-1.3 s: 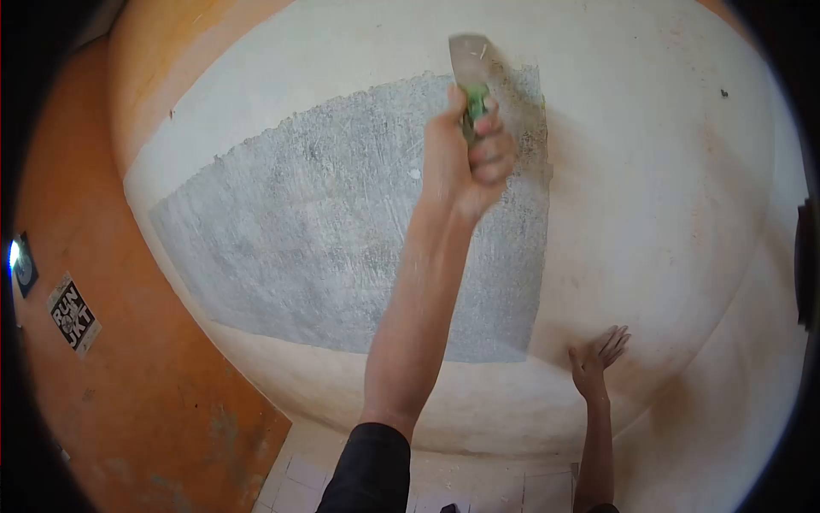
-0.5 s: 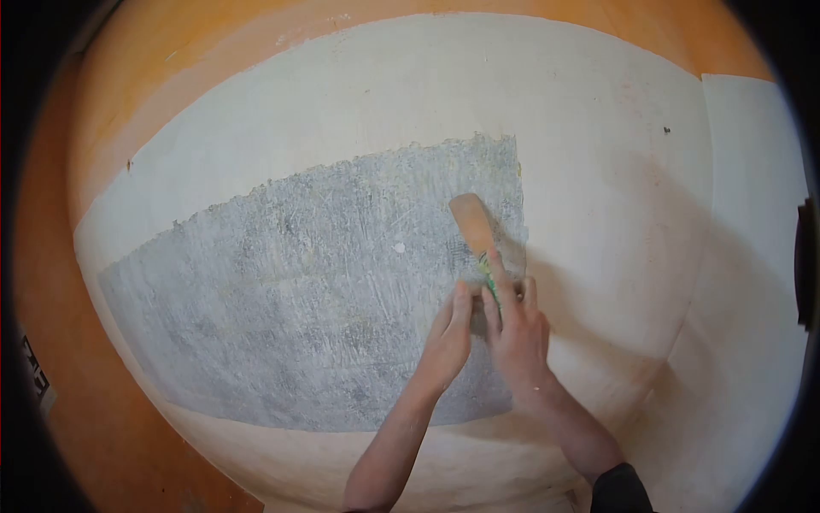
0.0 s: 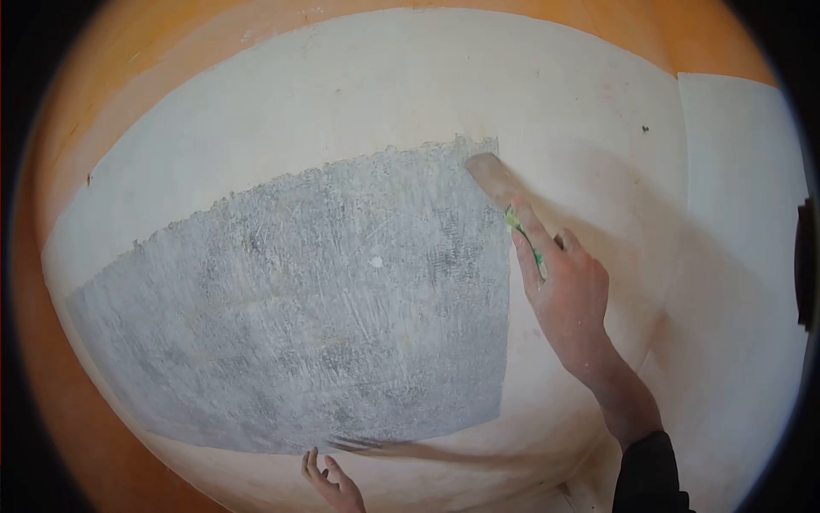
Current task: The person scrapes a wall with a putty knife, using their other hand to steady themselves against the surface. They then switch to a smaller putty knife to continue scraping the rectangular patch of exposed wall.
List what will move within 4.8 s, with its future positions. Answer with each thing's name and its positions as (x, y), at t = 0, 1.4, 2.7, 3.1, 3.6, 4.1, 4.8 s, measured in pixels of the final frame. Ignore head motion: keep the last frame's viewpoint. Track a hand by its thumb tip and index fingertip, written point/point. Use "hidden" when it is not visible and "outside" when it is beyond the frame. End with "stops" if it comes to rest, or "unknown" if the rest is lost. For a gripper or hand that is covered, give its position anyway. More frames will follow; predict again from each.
green-handled putty knife: (512, 213) (508, 217) (512, 206) (517, 186) (506, 194) (510, 190) (493, 213)
left hand: (329, 458)/(310, 449) (298, 422)/(262, 417) unknown
right hand: (520, 242)/(519, 201) (511, 245)/(513, 210) (517, 230)/(521, 200) (523, 208)/(524, 180) (511, 218)/(510, 182) (517, 213)/(524, 194) (497, 239)/(500, 205)

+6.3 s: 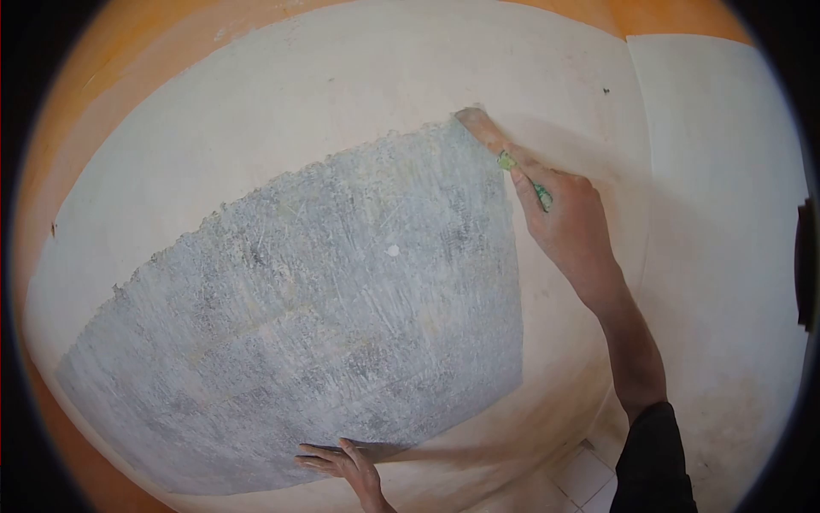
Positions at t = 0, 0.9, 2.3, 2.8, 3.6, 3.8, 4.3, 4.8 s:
green-handled putty knife: (506, 156) (502, 159) (490, 163) (486, 164) (478, 174) (482, 178) stops
right hand: (518, 178)/(511, 148) (510, 179)/(506, 150) (498, 187)/(495, 151) (494, 191)/(491, 156) (485, 200)/(481, 164) (491, 203)/(486, 165) stops

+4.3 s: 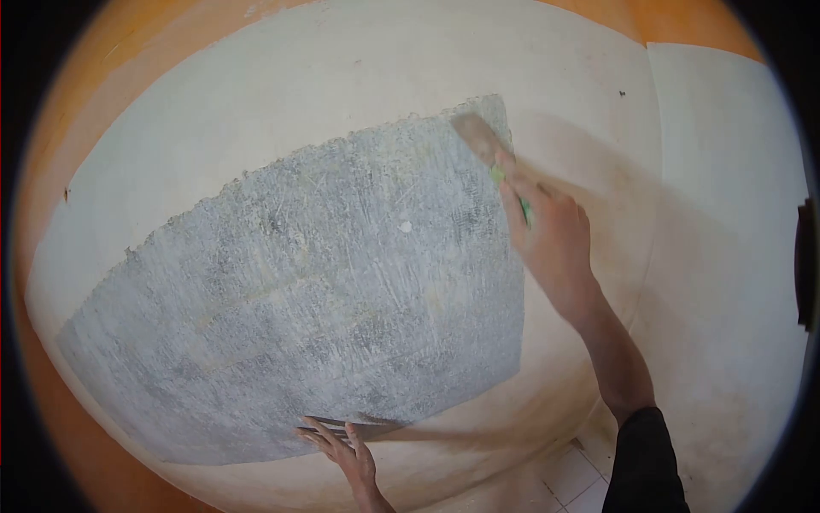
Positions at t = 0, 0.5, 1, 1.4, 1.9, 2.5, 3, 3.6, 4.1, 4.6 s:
green-handled putty knife: (498, 167) (496, 165) (492, 161) (488, 153) (485, 146) (499, 162) (507, 145) (484, 145) (484, 156) (485, 149)
right hand: (504, 189)/(501, 155) (502, 187)/(501, 158) (496, 186)/(497, 155) (491, 175)/(494, 147) (488, 169)/(491, 140) (502, 184)/(506, 159) (512, 165)/(513, 139) (488, 173)/(486, 142) (491, 178)/(486, 150) (494, 171)/(495, 149)

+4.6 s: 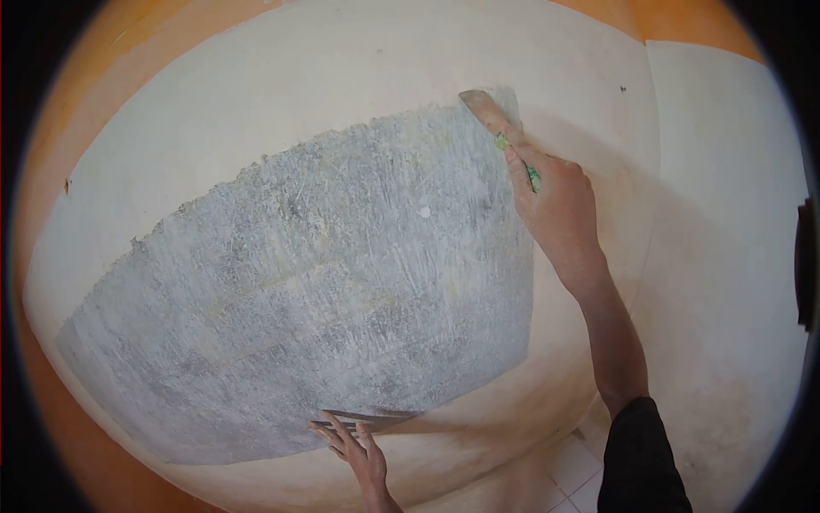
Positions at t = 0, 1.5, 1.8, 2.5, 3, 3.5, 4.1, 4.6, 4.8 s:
green-handled putty knife: (504, 137) (492, 152) (495, 154) (493, 120) (489, 155) (499, 156) (495, 171) (484, 138) (482, 157)
right hand: (513, 159)/(512, 138) (498, 177)/(495, 141) (504, 175)/(498, 145) (499, 141)/(499, 124) (497, 173)/(497, 148) (508, 170)/(506, 147) (496, 193)/(496, 161) (491, 169)/(487, 136) (487, 181)/(483, 146)

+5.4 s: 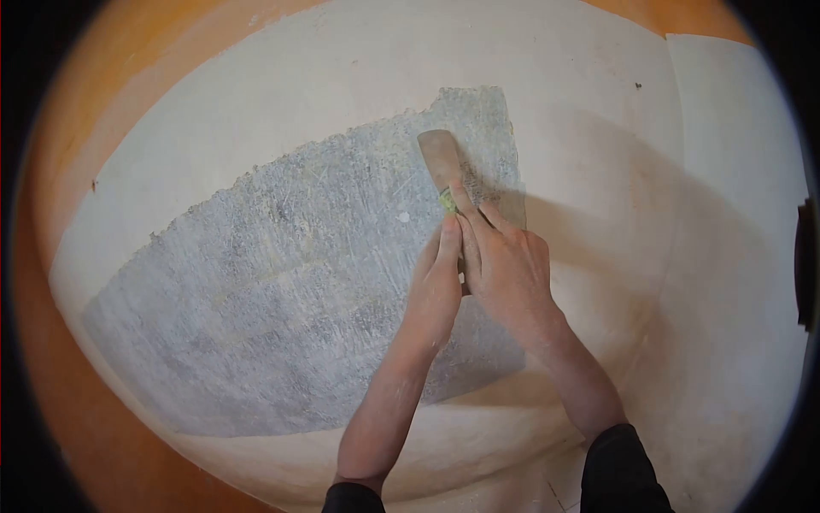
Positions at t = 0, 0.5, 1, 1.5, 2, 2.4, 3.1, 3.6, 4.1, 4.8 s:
green-handled putty knife: (450, 196) (449, 157) (453, 168) (456, 171) (457, 171) (465, 146) (456, 144) (465, 142) (455, 156) (458, 142)
left hand: (446, 219)/(470, 217) (463, 181)/(436, 151) (469, 183)/(445, 175) (474, 186)/(452, 175) (471, 180)/(451, 171) (478, 164)/(460, 154) (471, 159)/(451, 149) (484, 159)/(462, 148) (477, 172)/(454, 164) (475, 161)/(452, 144)
right hand: (462, 227)/(465, 181) (555, 312)/(581, 287) (537, 348)/(564, 316) unknown

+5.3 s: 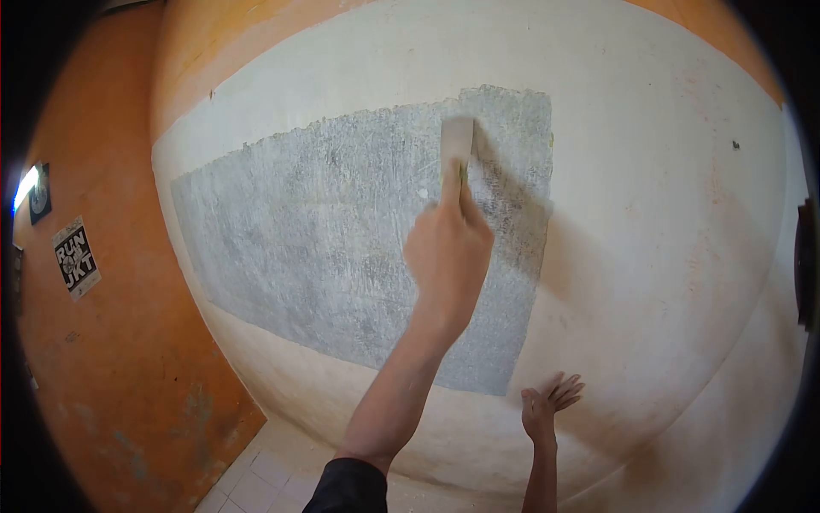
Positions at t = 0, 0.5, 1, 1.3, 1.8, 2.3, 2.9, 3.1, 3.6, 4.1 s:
green-handled putty knife: (455, 168) (448, 142) (451, 147) (452, 153) (427, 155) (420, 158) (434, 135) (430, 147) (430, 140) (440, 149)
left hand: (463, 188)/(453, 168) (456, 158)/(451, 147) (455, 161)/(454, 154) (453, 168)/(454, 156) (430, 170)/(433, 158) (420, 171)/(425, 164) (432, 149)/(440, 140) (431, 158)/(438, 152) (432, 152)/(435, 145) (444, 170)/(439, 151)
right hand: (526, 393)/(564, 373) (524, 391)/(564, 372) (527, 389)/(564, 371) (541, 385)/(568, 371) stops

